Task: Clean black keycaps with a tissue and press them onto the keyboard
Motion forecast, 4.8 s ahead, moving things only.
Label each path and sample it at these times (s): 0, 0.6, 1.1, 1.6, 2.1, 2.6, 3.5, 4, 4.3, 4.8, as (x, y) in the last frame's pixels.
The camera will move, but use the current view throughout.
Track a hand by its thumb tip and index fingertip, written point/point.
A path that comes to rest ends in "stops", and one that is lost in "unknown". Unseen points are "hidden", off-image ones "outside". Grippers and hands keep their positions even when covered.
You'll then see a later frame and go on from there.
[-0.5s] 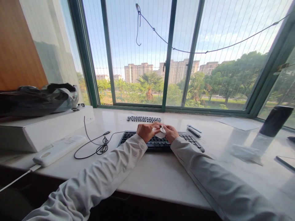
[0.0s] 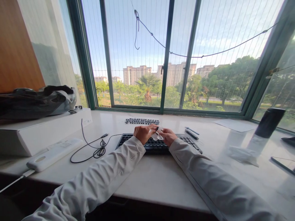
left hand: (157, 131)/(157, 126) (156, 133)/(157, 127) (158, 133)/(159, 127) (160, 135)/(158, 125) (160, 134)/(159, 125) (161, 134)/(159, 124) (160, 136)/(158, 125) (161, 135)/(158, 124) (160, 134)/(157, 123) (158, 135)/(158, 124)

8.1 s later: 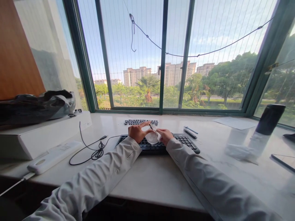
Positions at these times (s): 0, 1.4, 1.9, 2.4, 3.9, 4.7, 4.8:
white tissue: (153, 137) (156, 136) (157, 138) (153, 135) (158, 132) (159, 136) (159, 135)
left hand: (153, 130)/(151, 122) (156, 132)/(153, 121) (156, 138)/(155, 124) (154, 131)/(151, 120) stops

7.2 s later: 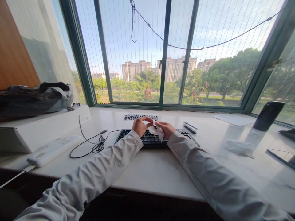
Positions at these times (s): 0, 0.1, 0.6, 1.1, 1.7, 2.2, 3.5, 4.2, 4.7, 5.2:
white tissue: (157, 131) (156, 132) (158, 134) (160, 132) (160, 132) (162, 131) (159, 138) (158, 136) (162, 132) (160, 133)
left hand: (155, 124)/(153, 121) (154, 124)/(153, 122) (155, 125)/(153, 125) (158, 130)/(156, 124) (158, 129)/(155, 125) (158, 130)/(154, 125) (157, 132)/(156, 126) (157, 131)/(158, 121) (158, 128)/(156, 118) (157, 127)/(153, 122)
right hand: (155, 124)/(153, 124) (155, 124)/(153, 125) (155, 124)/(159, 130) (157, 122)/(158, 128) (156, 124)/(157, 126) (158, 121)/(159, 125) (153, 130)/(152, 130) (154, 125)/(154, 131) (160, 122)/(159, 126) (154, 126)/(154, 127)

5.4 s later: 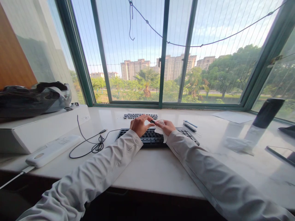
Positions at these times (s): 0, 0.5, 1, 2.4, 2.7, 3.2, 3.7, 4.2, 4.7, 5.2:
white tissue: (160, 129) (160, 130) (152, 129) (151, 131) (151, 131) (145, 131) (145, 132) (145, 130) (146, 130) (143, 133)
black keycap: (153, 122) (153, 125) (134, 131) (120, 140) stops
left hand: (156, 124)/(152, 120) (154, 127)/(155, 123) (132, 133)/(133, 131) (120, 141)/(122, 137) (120, 141)/(122, 137) (120, 142)/(122, 137) (121, 141)/(122, 137) (120, 140)/(119, 136) (123, 135)/(122, 132) (125, 118)/(125, 117)
right hand: (155, 123)/(155, 124) (155, 124)/(155, 124) (152, 131)/(149, 129) (144, 140)/(140, 140) (143, 140)/(139, 140) (129, 148)/(125, 138) (126, 146)/(124, 139) (127, 143)/(124, 135) (129, 141)/(127, 135) (145, 134)/(142, 130)

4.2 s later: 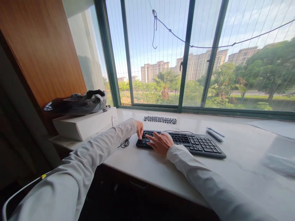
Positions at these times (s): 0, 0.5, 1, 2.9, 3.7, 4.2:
white tissue: (165, 134) (165, 134) (162, 136) (174, 135) stops
black keycap: hidden hidden (145, 119) (174, 126) hidden hidden
left hand: (141, 140)/(141, 136) (144, 136)/(143, 132) (146, 120)/(146, 119) (172, 128)/(173, 126) (172, 128)/(172, 125) (171, 127)/(171, 125)
right hand: (148, 143)/(146, 136) (151, 142)/(148, 136) (164, 137)/(162, 133) unknown

